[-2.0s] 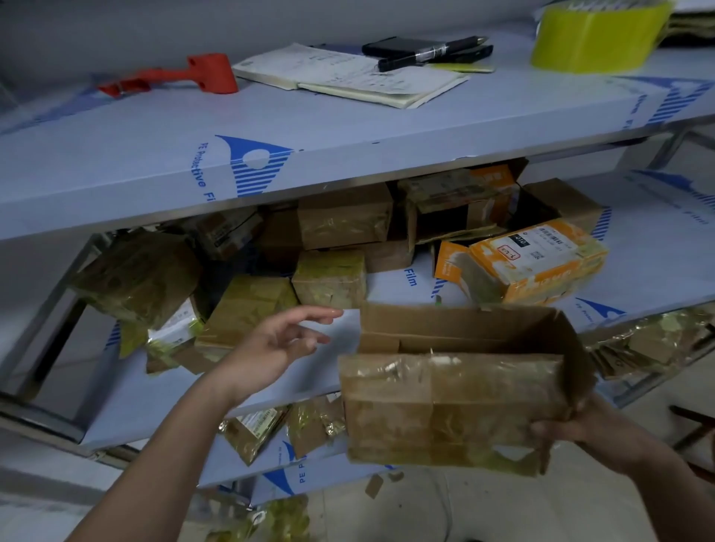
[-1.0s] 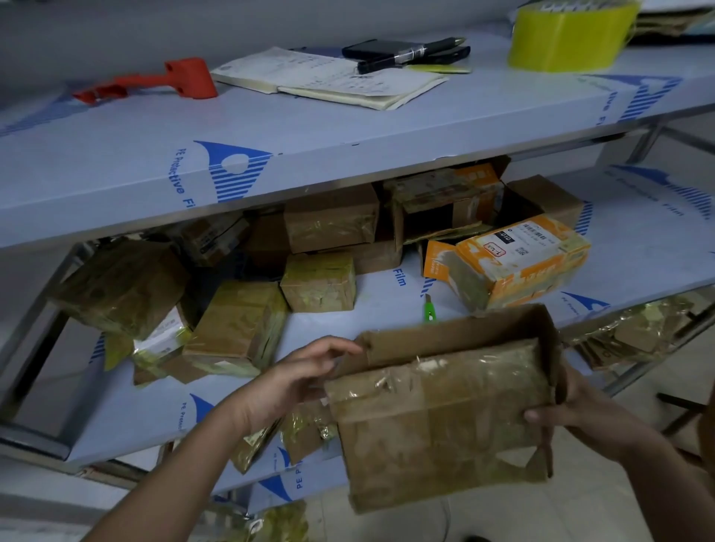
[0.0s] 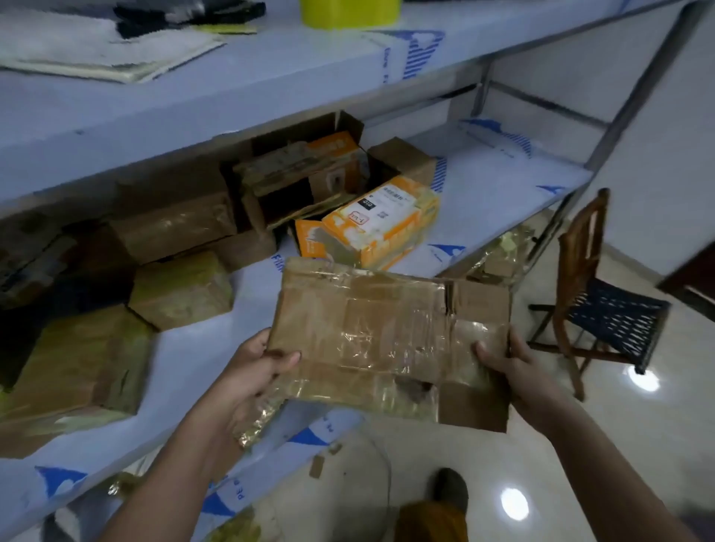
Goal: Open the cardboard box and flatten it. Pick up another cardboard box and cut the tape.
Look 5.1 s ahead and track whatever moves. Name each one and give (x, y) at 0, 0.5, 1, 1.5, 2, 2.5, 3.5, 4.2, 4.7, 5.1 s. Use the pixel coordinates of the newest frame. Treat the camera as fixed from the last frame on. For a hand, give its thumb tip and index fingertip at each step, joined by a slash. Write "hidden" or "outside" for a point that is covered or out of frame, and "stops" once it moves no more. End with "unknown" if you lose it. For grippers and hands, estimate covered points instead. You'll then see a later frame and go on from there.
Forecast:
large brown taped cardboard box: (389, 344) (527, 282) (600, 230) (568, 167) (544, 147) (547, 142) hidden hidden hidden hidden
medium yellow-taped cardboard box: (80, 371) (80, 371) (80, 371) (80, 371) (80, 371) (80, 371) (80, 371) (80, 371) (98, 354) (118, 359)
green utility knife: (314, 293) (314, 293) (314, 293) (314, 293) (314, 293) (314, 293) (314, 293) (262, 309) (250, 308) (163, 338)
left hand: (302, 353)/(301, 336) (497, 277)/(433, 269) (549, 243)/(534, 239) (559, 196)/(547, 187) (568, 177)/(534, 156) (557, 184)/(533, 159) (382, 395)/(324, 379) (151, 388)/(86, 368) (110, 364)/(44, 349) (66, 361)/(92, 370)
right hand: (474, 347)/(480, 317) (605, 315)/(612, 299) (680, 255)/(669, 247) (609, 185)/(614, 182) (571, 178)/(573, 150) (566, 177)/(558, 161) (422, 326)/(387, 293) (277, 320)/(281, 308) (253, 332)/(240, 310) (109, 349)/(116, 326)

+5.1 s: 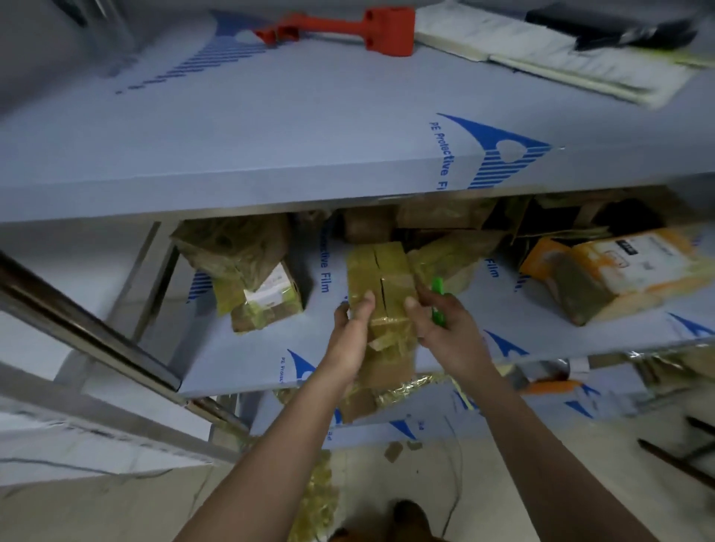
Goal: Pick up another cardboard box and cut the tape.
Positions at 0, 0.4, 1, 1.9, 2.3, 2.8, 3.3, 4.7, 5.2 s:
medium yellow-taped cardboard box: (382, 302) (361, 329) (359, 329) (355, 332) (356, 331) (359, 329) (362, 325) (374, 318) (374, 320)
green utility knife: (438, 304) (411, 307) (377, 281) (352, 298) (354, 300) (400, 330) (466, 331) (459, 319) (463, 340)
left hand: (371, 292)/(356, 301) (348, 310)/(312, 303) (339, 311)/(317, 299) (331, 307)/(304, 292) (329, 303)/(307, 290) (331, 303)/(313, 295) (328, 301)/(313, 305) (385, 329)/(365, 286) (385, 328)/(364, 286)
right hand: (409, 297)/(408, 279) (397, 328)/(388, 304) (351, 301)/(352, 266) (347, 300)/(339, 290) (347, 303)/(340, 292) (392, 337)/(387, 334) (448, 330)/(445, 327) (438, 316)/(438, 303) (441, 339)/(438, 326)

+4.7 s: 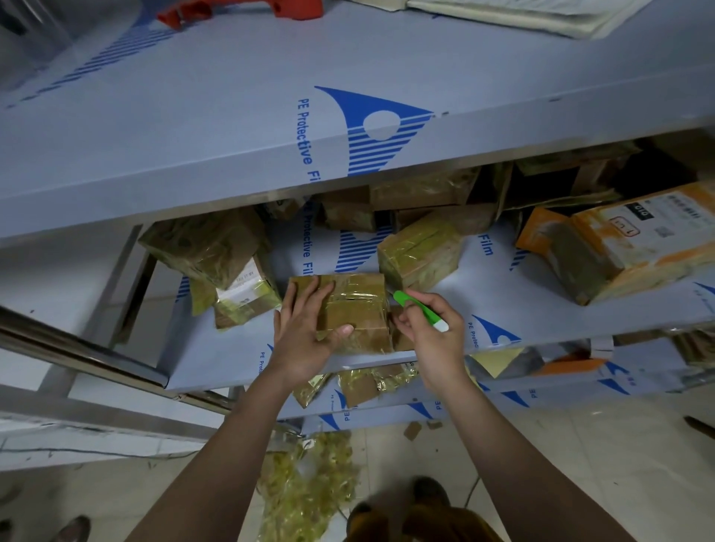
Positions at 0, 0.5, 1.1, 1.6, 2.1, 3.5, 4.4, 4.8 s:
medium yellow-taped cardboard box: (344, 311) (344, 312) (341, 312) (342, 312) (341, 315) (339, 297) (341, 306) (341, 306)
green utility knife: (420, 311) (422, 333) (420, 316) (420, 336) (431, 350) (419, 295) (418, 298) (424, 303)
left hand: (351, 322)/(331, 278) (351, 322)/(330, 278) (350, 322)/(329, 279) (351, 322)/(330, 278) (340, 309)/(323, 270) (347, 310)/(299, 297) (350, 311)/(313, 277) (349, 315)/(314, 276)
right hand: (407, 306)/(403, 293) (408, 331)/(403, 318) (406, 312)/(402, 297) (407, 329)/(402, 320) (418, 344)/(418, 333) (403, 283)/(405, 275) (405, 291)/(401, 282) (410, 297)/(404, 291)

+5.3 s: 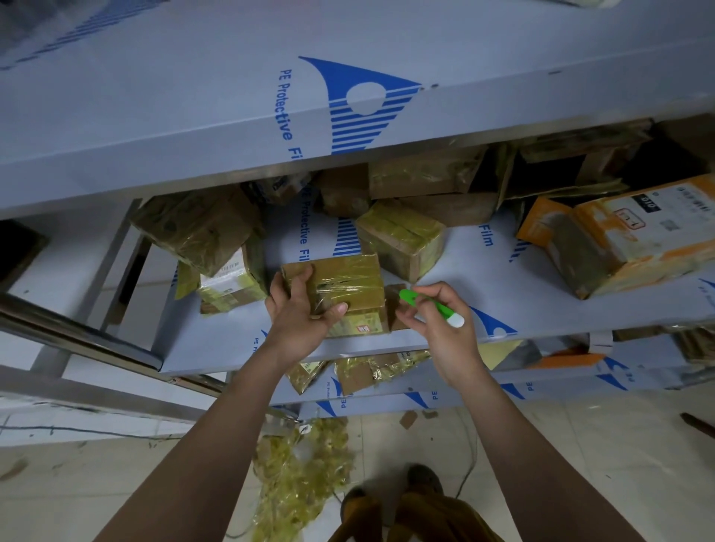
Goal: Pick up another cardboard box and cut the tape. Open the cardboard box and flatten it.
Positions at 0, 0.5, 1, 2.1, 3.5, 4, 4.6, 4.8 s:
medium yellow-taped cardboard box: (335, 294) (334, 295) (334, 295) (333, 298) (319, 306) (307, 298) (311, 316) (313, 319)
green utility knife: (431, 307) (414, 289) (418, 299) (459, 296) (454, 295) stops
left hand: (342, 301)/(308, 263) (341, 301)/(308, 264) (341, 301)/(307, 263) (334, 295)/(281, 278) (304, 311)/(284, 283) (290, 293)/(264, 274) (300, 324)/(272, 317) (299, 318)/(270, 323)
right hand: (416, 301)/(411, 297) (402, 282)/(397, 273) (404, 295)/(398, 287) (471, 319)/(469, 275) (341, 260)/(363, 283) (321, 264)/(339, 285) (314, 298)/(313, 298) (317, 301)/(315, 300)

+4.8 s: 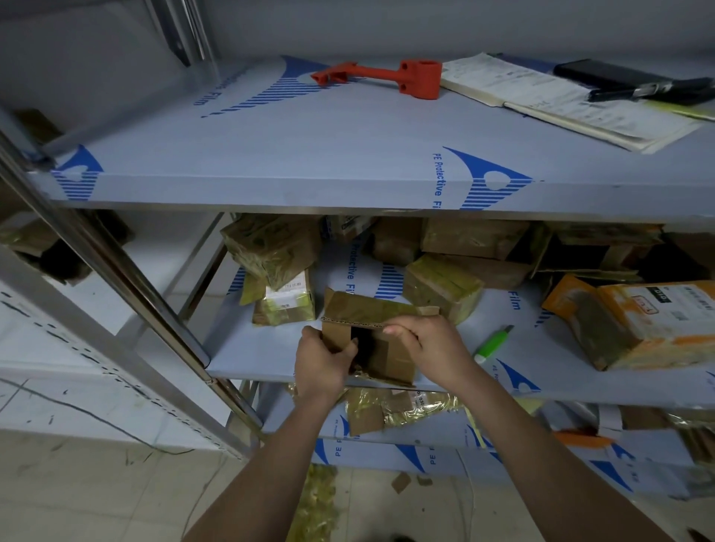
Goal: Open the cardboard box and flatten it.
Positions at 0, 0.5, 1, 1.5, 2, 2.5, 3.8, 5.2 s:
medium yellow-taped cardboard box: (372, 340) (379, 354) (383, 345) (375, 341) (379, 346) (370, 353) (371, 354) (370, 345)
small yellow-taped cardboard box: (444, 287) (444, 287) (444, 287) (444, 287) (444, 287) (444, 287) (444, 287) (466, 282)
left hand: (355, 338)/(329, 338) (317, 341)/(336, 348) (354, 335)/(355, 345) (345, 327)/(338, 311) (366, 342)/(363, 350) (341, 374)/(351, 358) (317, 363)/(317, 353) (375, 383)/(383, 345)
right hand: (387, 322)/(378, 323) (398, 342)/(389, 336) (416, 357)/(436, 329) (405, 356)/(419, 331) (385, 357)/(427, 326) (425, 398)/(402, 352) (403, 335)/(438, 318) (456, 311)/(496, 281)

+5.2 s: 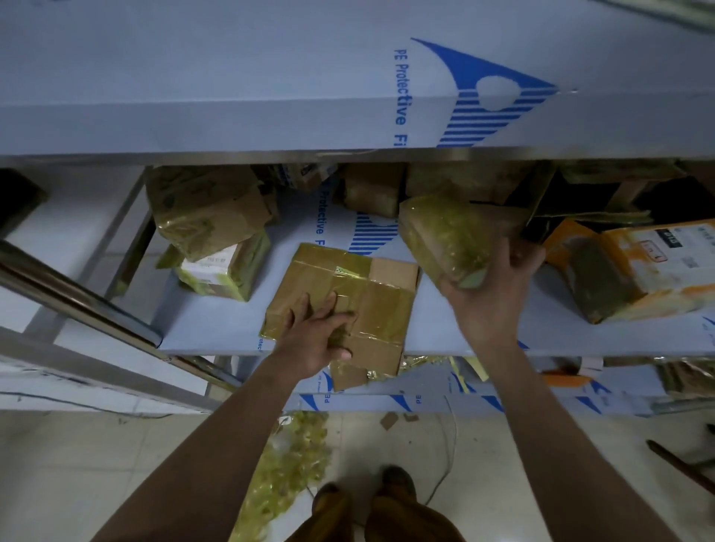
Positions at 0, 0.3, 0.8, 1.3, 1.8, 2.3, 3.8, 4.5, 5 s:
medium yellow-taped cardboard box: (341, 313) (322, 291) stops
small yellow-taped cardboard box: (449, 238) (385, 299) (384, 302) (383, 302) (377, 304) (372, 306) (391, 282) (390, 289) (390, 289)
green utility knife: (479, 302) (479, 302) (488, 293) (473, 278) (397, 276) (390, 279) (471, 295) (472, 297) (458, 295)
left hand: (349, 353)/(357, 310) (347, 329)/(343, 302) (375, 312)/(347, 263) (374, 312)/(346, 265) (374, 311)/(346, 265) (372, 309)/(347, 266) (389, 310)/(368, 262) (385, 294)/(362, 254) (382, 293)/(359, 253)
right hand: (438, 272)/(486, 235) (376, 343)/(404, 296) (474, 310)/(465, 287) (467, 275)/(473, 268) (392, 277)/(384, 261) (382, 279)/(374, 260) (464, 295)/(459, 278) (463, 291)/(460, 277) (451, 286)/(447, 276)

